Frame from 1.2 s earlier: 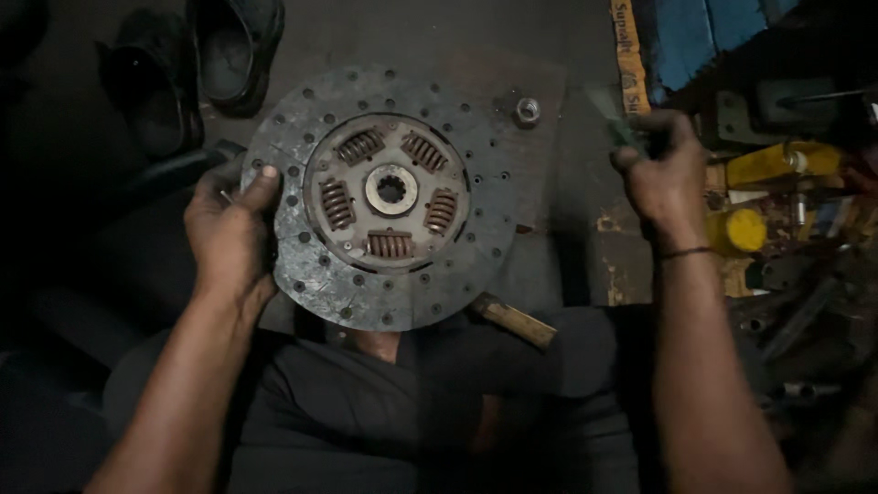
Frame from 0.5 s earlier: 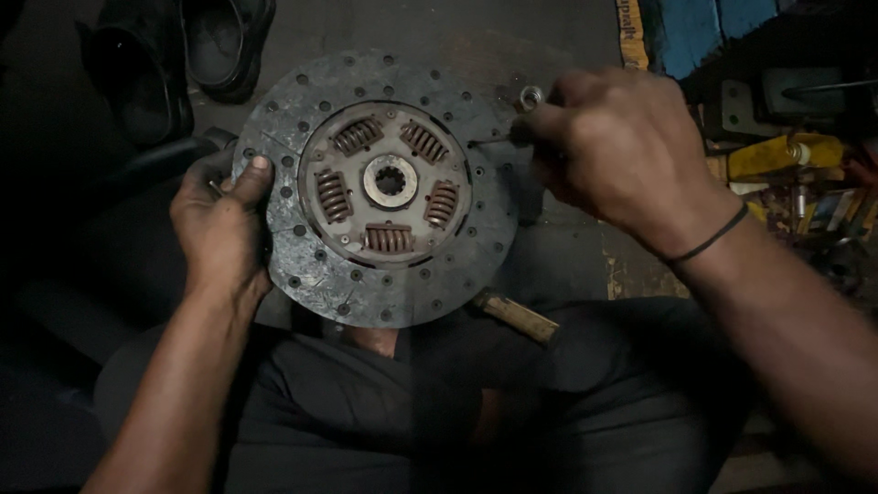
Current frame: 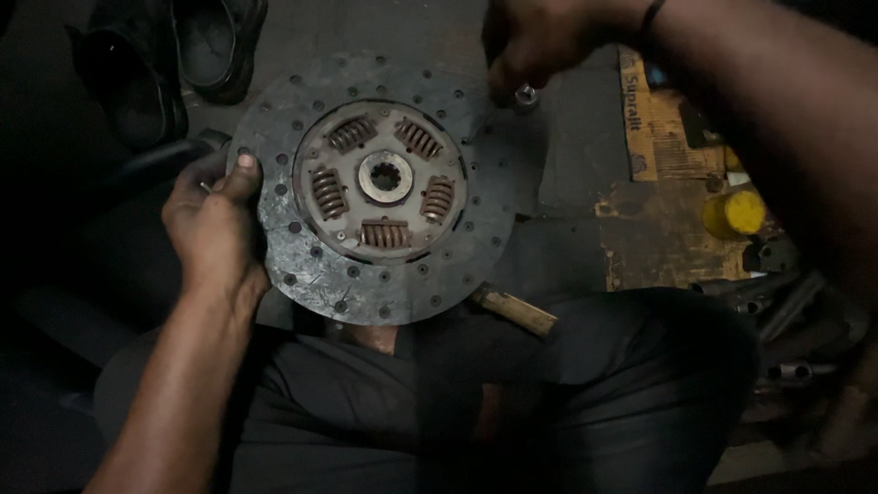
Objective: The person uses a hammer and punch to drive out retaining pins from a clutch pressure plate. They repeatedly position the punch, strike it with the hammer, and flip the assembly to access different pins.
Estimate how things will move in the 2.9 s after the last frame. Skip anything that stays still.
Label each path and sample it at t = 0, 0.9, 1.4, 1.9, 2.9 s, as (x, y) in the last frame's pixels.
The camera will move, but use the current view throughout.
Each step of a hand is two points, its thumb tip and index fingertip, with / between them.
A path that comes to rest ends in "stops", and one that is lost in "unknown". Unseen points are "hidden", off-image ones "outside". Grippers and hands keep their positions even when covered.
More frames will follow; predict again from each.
round clutch disc with springs: (383, 181) (381, 179) (377, 181) (427, 118) (440, 117)
green-handled screwdriver: (494, 85) (596, 195) hidden hidden (560, 216)
left hand: (250, 161)/(237, 151) (242, 154)/(243, 144) (225, 151)/(239, 146) (284, 76)/(274, 116) (348, 241)/(374, 241)
right hand: (494, 99)/(514, 79) (600, 178)/(597, 175) (504, 212)/(501, 242) (525, 176)/(532, 205) (436, 317)/(425, 272)

